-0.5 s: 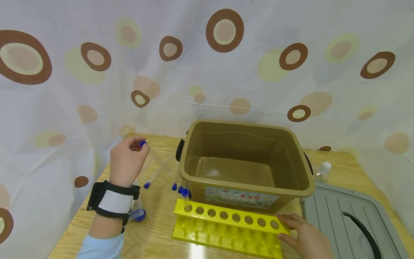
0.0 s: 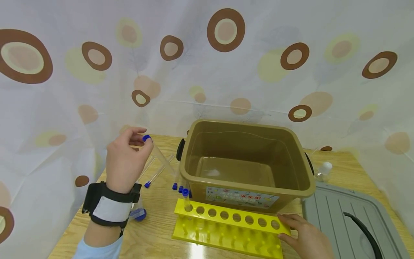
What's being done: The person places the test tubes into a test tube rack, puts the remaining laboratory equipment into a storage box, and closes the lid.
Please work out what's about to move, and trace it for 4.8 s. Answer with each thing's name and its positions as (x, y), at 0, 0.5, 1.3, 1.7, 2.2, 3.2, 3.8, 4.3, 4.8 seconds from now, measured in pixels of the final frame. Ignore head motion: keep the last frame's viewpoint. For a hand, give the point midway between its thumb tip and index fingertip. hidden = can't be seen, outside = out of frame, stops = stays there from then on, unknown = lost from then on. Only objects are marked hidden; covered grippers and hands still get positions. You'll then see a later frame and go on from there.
clear test tube with blue cap: (161, 157) (164, 157) (192, 176) (198, 185) (198, 192) (199, 196) (198, 202) (198, 204) (199, 205)
left hand: (154, 135) (160, 136) (194, 155) (204, 164) (205, 171) (206, 177) (203, 184) (203, 188) (204, 188)

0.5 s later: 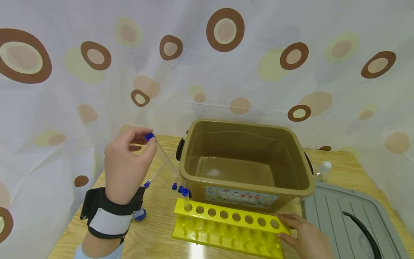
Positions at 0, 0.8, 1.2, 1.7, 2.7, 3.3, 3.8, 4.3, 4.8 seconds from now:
clear test tube with blue cap: (164, 157) (192, 176) (198, 184) (198, 192) (199, 196) (197, 202) (198, 204) stops
left hand: (159, 136) (194, 154) (204, 164) (205, 171) (206, 177) (202, 184) (203, 187) stops

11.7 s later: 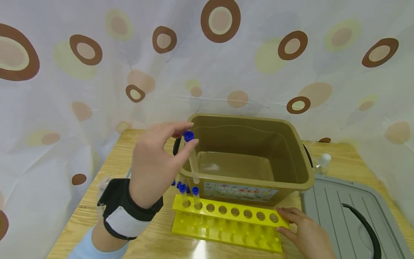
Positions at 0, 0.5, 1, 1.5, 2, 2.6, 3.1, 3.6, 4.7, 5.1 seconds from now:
clear test tube with blue cap: (193, 158) (209, 171) (214, 182) (214, 187) (211, 189) (209, 193) (210, 196) (210, 199) (211, 202) (211, 203)
left hand: (200, 133) (221, 147) (227, 163) (226, 168) (223, 171) (219, 175) (220, 180) (221, 182) (222, 187) (222, 188)

